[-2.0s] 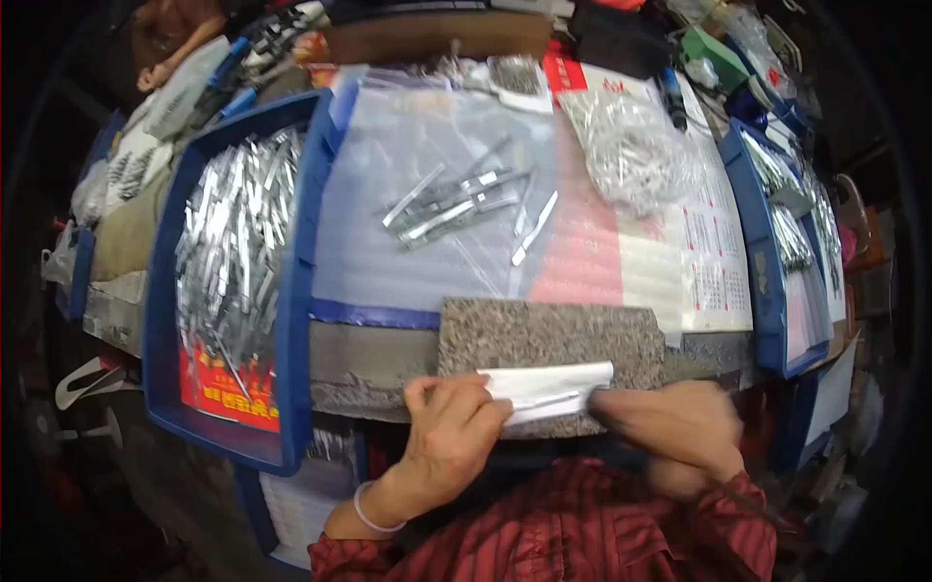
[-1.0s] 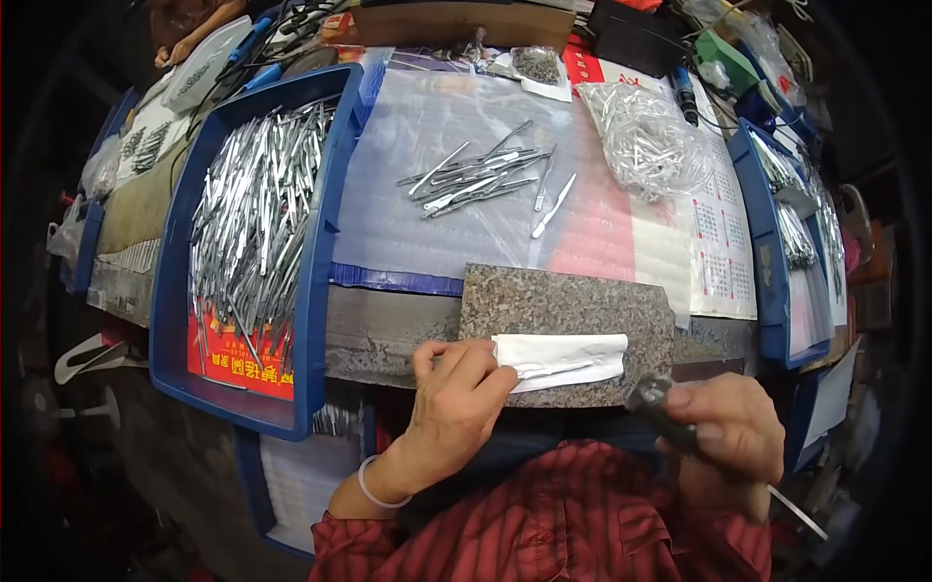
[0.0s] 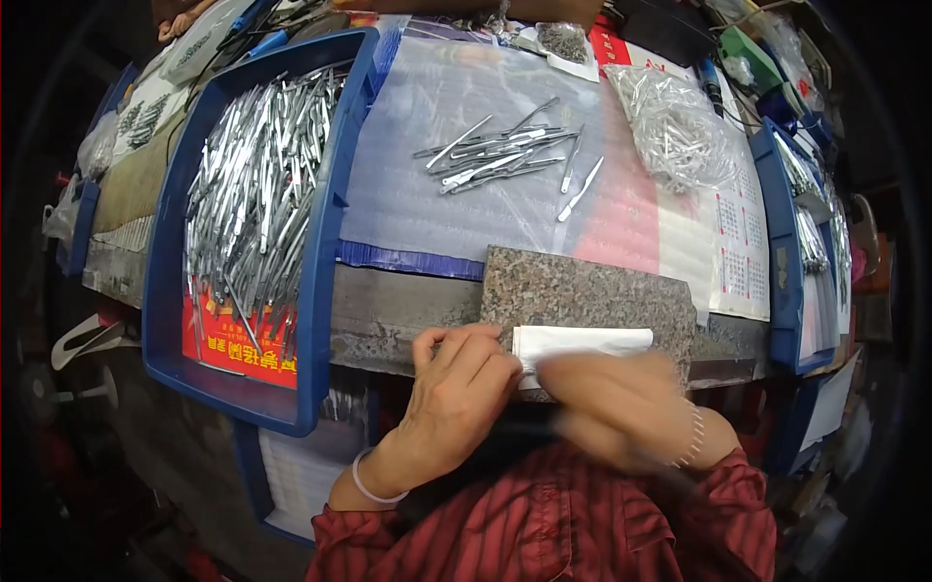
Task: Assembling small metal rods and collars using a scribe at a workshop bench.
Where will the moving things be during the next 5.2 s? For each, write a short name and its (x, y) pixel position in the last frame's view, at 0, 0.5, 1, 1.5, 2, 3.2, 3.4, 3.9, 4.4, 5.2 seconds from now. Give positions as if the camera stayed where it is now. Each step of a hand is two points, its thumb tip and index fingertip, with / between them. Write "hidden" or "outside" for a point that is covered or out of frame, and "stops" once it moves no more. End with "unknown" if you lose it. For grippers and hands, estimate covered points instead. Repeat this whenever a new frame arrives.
dark scribe tool with round metal head: (641, 454) (570, 387) (637, 368) (588, 409) (761, 445) (737, 427) (687, 353) (678, 349) (670, 366) (670, 386)
slim metal rod with collar: (530, 375) (525, 382) (531, 374) (532, 386) (572, 366) (558, 363) (557, 362) (566, 389) (571, 407) (571, 419)
left hand: (508, 384)/(514, 370) (507, 387)/(519, 370) (510, 377)/(517, 366) (507, 385)/(512, 376) (509, 381)/(515, 374) (491, 381)/(498, 376) (490, 382)/(497, 375) (499, 412)/(507, 405) (509, 424)/(514, 421) (529, 432)/(530, 417)
right hand: (548, 422)/(560, 389) (533, 393)/(542, 384) (602, 366)/(566, 355) (535, 407)/(543, 385) (774, 469)/(735, 410) (695, 420)/(679, 378) (658, 344)/(643, 341) (635, 374)/(630, 354) (617, 398)/(616, 388) (612, 415)/(611, 409)

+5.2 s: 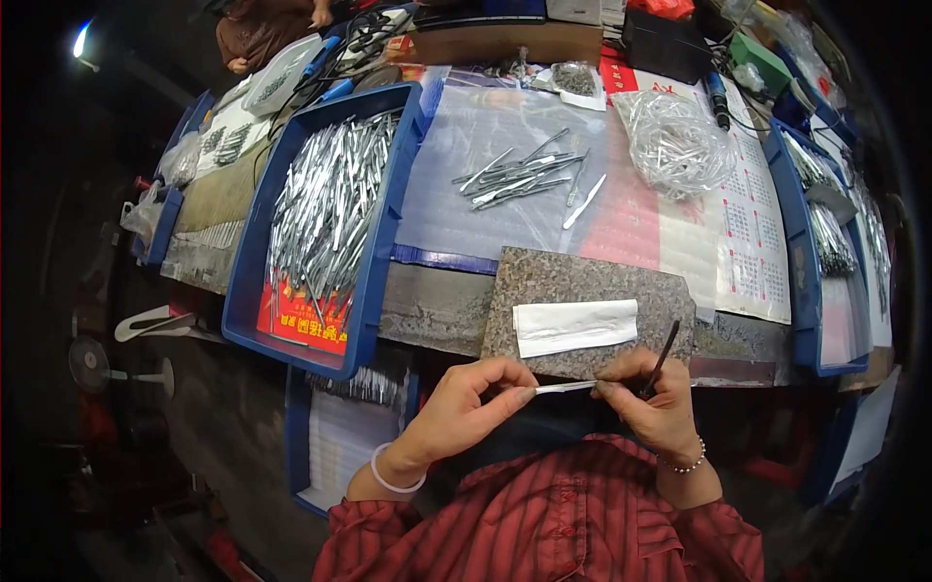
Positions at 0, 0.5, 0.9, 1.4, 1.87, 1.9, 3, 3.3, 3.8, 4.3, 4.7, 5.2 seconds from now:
dark scribe tool with round metal head: (660, 362) (674, 350) (652, 345) (687, 377) (604, 361) (616, 369) (701, 375) (663, 392) (650, 412) (628, 404) (617, 401) (577, 430)
slim metal rod with collar: (565, 387) (576, 383) (585, 333) (579, 345) (552, 352) (555, 352) (576, 380) (571, 420) (573, 438) (551, 438) (400, 403) (363, 375)
left hand: (526, 395)/(531, 385) (537, 398)/(543, 383) (538, 348)/(547, 333) (547, 357)/(549, 346) (531, 364)/(535, 350) (532, 364)/(536, 350) (518, 387)/(521, 378) (525, 429)/(528, 424) (542, 443)/(551, 433) (524, 448)/(529, 445) (386, 426)/(389, 424) (367, 379)/(360, 376)
right hand: (602, 387)/(602, 382) (622, 368)/(618, 363) (632, 355)/(629, 347) (647, 370)/(620, 352) (554, 367)/(566, 345) (557, 373)/(570, 346) (685, 377)/(663, 362) (614, 411)/(603, 406) (602, 429)/(593, 426) (581, 431)/(579, 424) (583, 412)/(575, 416) (550, 441)/(548, 435)

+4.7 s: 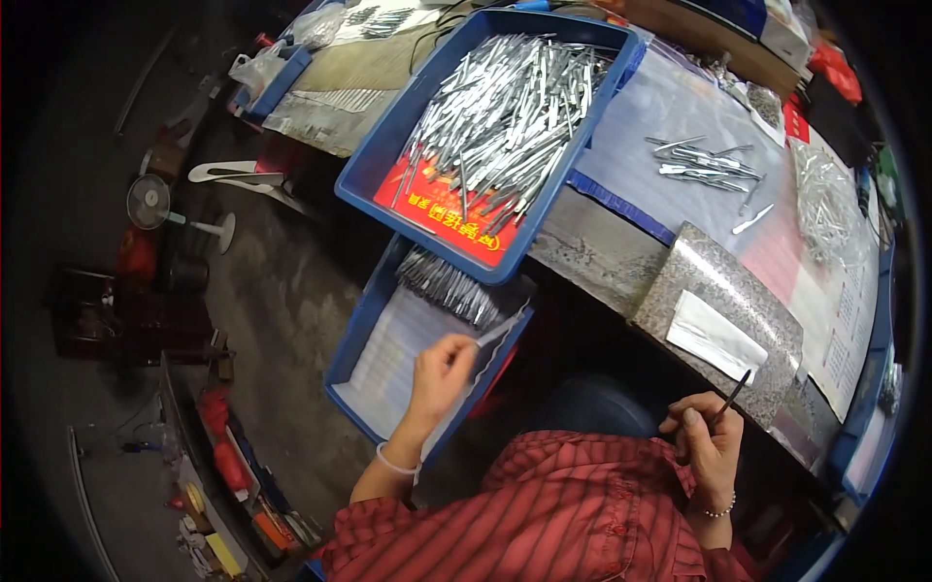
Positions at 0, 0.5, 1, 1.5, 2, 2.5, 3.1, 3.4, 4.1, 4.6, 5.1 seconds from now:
dark scribe tool with round metal head: (719, 412) (673, 425) (641, 430) (637, 430) (697, 455) (778, 429) (748, 442) (754, 434) (802, 206) (812, 416) (745, 467)
slim metal rod with collar: (497, 332) (459, 290) hidden hidden hidden hidden hidden hidden hidden hidden hidden
slim metal rod: (753, 220) (753, 220) (753, 220) (753, 220) (741, 221) (745, 430) (697, 442) (687, 428) (645, 410) (681, 415) (704, 440)
small white collar sleeve: hidden hidden hidden hidden hidden hidden hidden hidden hidden (755, 402) (709, 422)
left hand: (473, 350)/(475, 350) (462, 296)/(455, 289) (458, 298)/(454, 297) (639, 312)/(652, 302) (727, 221)/(722, 212) (719, 430)/(725, 420) (696, 452)/(704, 432) (670, 418)/(681, 411) (631, 390)/(635, 388) (671, 397)/(678, 393) (687, 391)/(698, 397)
right hand: (688, 409)/(677, 411) (645, 427)/(645, 420) (628, 432)/(629, 420) (628, 440)/(633, 427) (686, 458)/(683, 449) (752, 422)/(760, 401) (708, 445)/(711, 446) (724, 431)/(718, 434) (817, 224)/(812, 214) (768, 409)/(776, 397) (718, 444)/(723, 428)

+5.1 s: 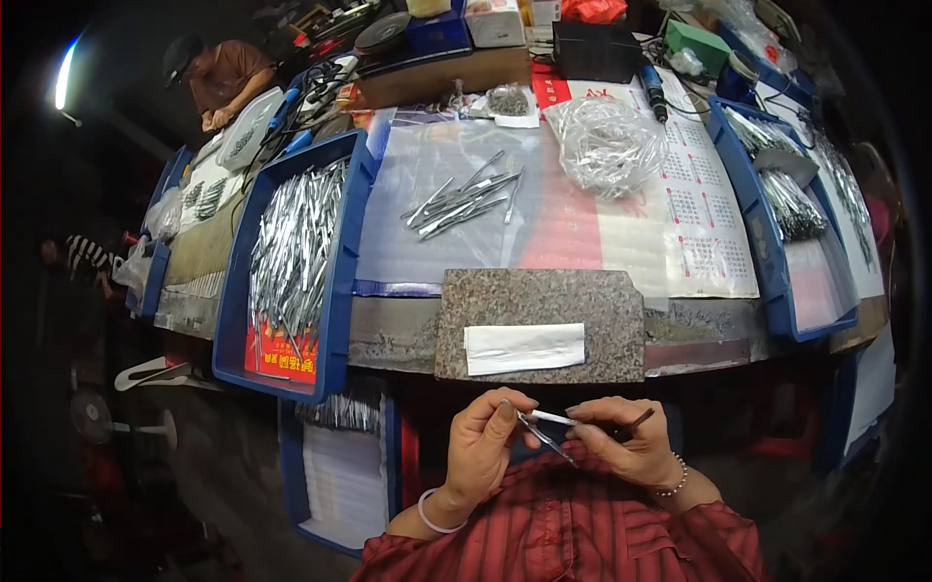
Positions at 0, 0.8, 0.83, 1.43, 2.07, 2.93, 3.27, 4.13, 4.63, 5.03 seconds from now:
dark scribe tool with round metal head: (626, 431) (591, 475) (591, 473) (576, 492) (573, 483) (620, 349) (610, 366) (569, 387) (535, 385) (526, 400)
slim metal rod: (546, 438) (540, 427) (540, 427) (524, 437) (511, 428) (523, 353) (517, 354) (489, 354) (468, 356) (464, 354)
small white collar sleeve: (552, 418) (534, 424) (534, 424) (530, 442) (523, 435) (532, 368) (528, 370) (507, 370) stops
left hand: (503, 408)/(528, 403) (509, 406)/(531, 402) (509, 406)/(530, 402) (513, 429)/(528, 427) (508, 436)/(526, 432) (500, 377)/(511, 358) (500, 383)/(515, 362) (483, 382)/(489, 364) (470, 381)/(473, 367) (470, 380)/(473, 363)
right hand: (578, 429)/(572, 414) (562, 450)/(552, 431) (560, 451)/(550, 431) (565, 459)/(550, 445) (556, 445)/(541, 436) (604, 351)/(574, 329) (556, 379)/(556, 347) (508, 389)/(527, 369) (481, 388)/(496, 367) (470, 397)/(493, 372)

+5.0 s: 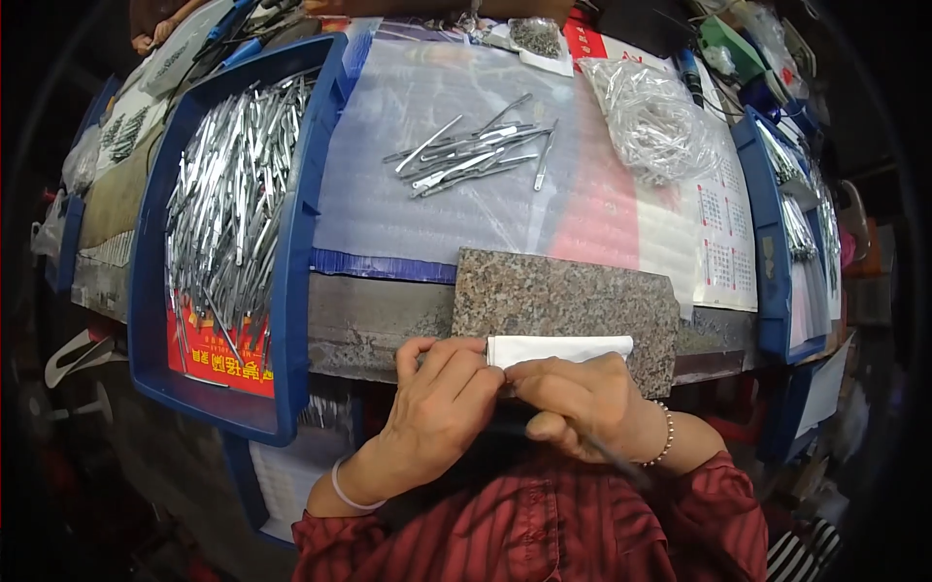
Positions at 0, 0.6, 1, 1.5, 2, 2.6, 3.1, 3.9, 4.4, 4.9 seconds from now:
dark scribe tool with round metal head: (585, 441) (665, 390) (669, 408) (633, 413) (628, 418) (603, 427) (566, 430) (543, 449) (582, 434) (591, 443)
slim metal rod: (510, 386) (546, 382) (558, 438) (547, 453) (539, 457) (518, 457) (376, 432) hidden hidden hidden
small white collar sleeve: (538, 385) (539, 383) (545, 440) (541, 454) (536, 458) (514, 458) (376, 432) hidden hidden hidden
left hand: (488, 396)/(498, 380) (488, 389)/(494, 381) (484, 447)/(488, 448) (493, 462)/(498, 464) (491, 466)/(492, 465) (480, 467)/(486, 456) (360, 458)/(358, 451) (392, 577)/(475, 503) unknown
right hand: (511, 435)/(536, 401) (615, 387)/(612, 371) (645, 414)/(622, 398) (591, 440)/(583, 435) (580, 444)/(576, 442) (555, 450)/(554, 447) (527, 454)/(525, 449) (517, 467)/(512, 457) (555, 450)/(548, 436) (564, 459)/(556, 447)

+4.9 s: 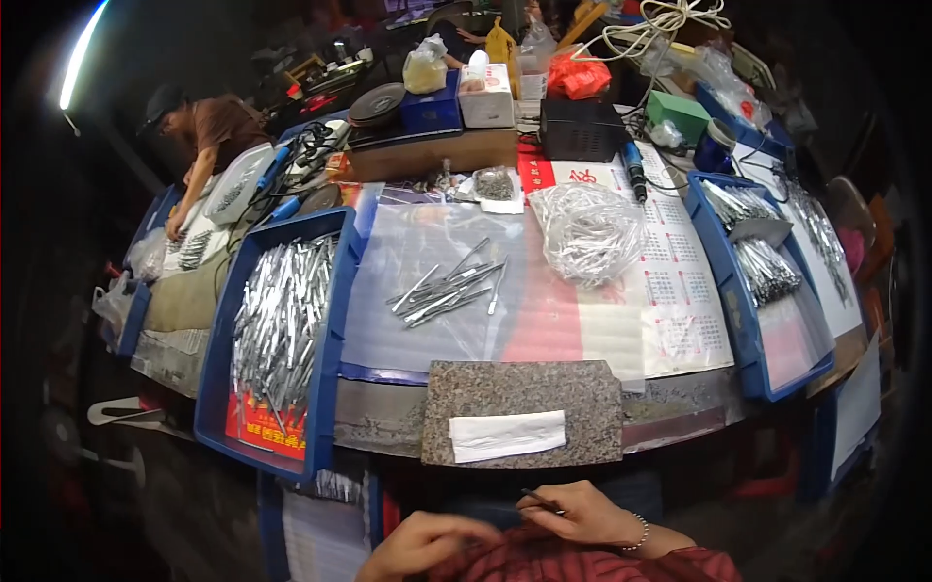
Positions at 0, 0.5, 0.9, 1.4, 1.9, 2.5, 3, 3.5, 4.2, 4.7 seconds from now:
dark scribe tool with round metal head: (550, 506) (560, 508) (650, 536) (723, 574) outside outside (650, 476) (672, 390) (611, 211) (634, 448)
slim metal rod: (415, 288) (415, 288) (415, 288) (415, 288) (403, 281) (462, 423) (493, 472) (491, 491) (490, 519) (538, 506)
left hand: (463, 552)/(479, 533) (512, 538)/(511, 502) (406, 354)/(408, 338) (393, 299)/(389, 300) (385, 295)/(385, 294) (425, 441)/(427, 434) (444, 484)/(445, 477) (455, 508)/(455, 495) (461, 508)/(471, 499) (509, 494)/(519, 484)
right hand: (525, 520)/(519, 511) (535, 520)/(527, 509) (672, 568)/(661, 564) unknown

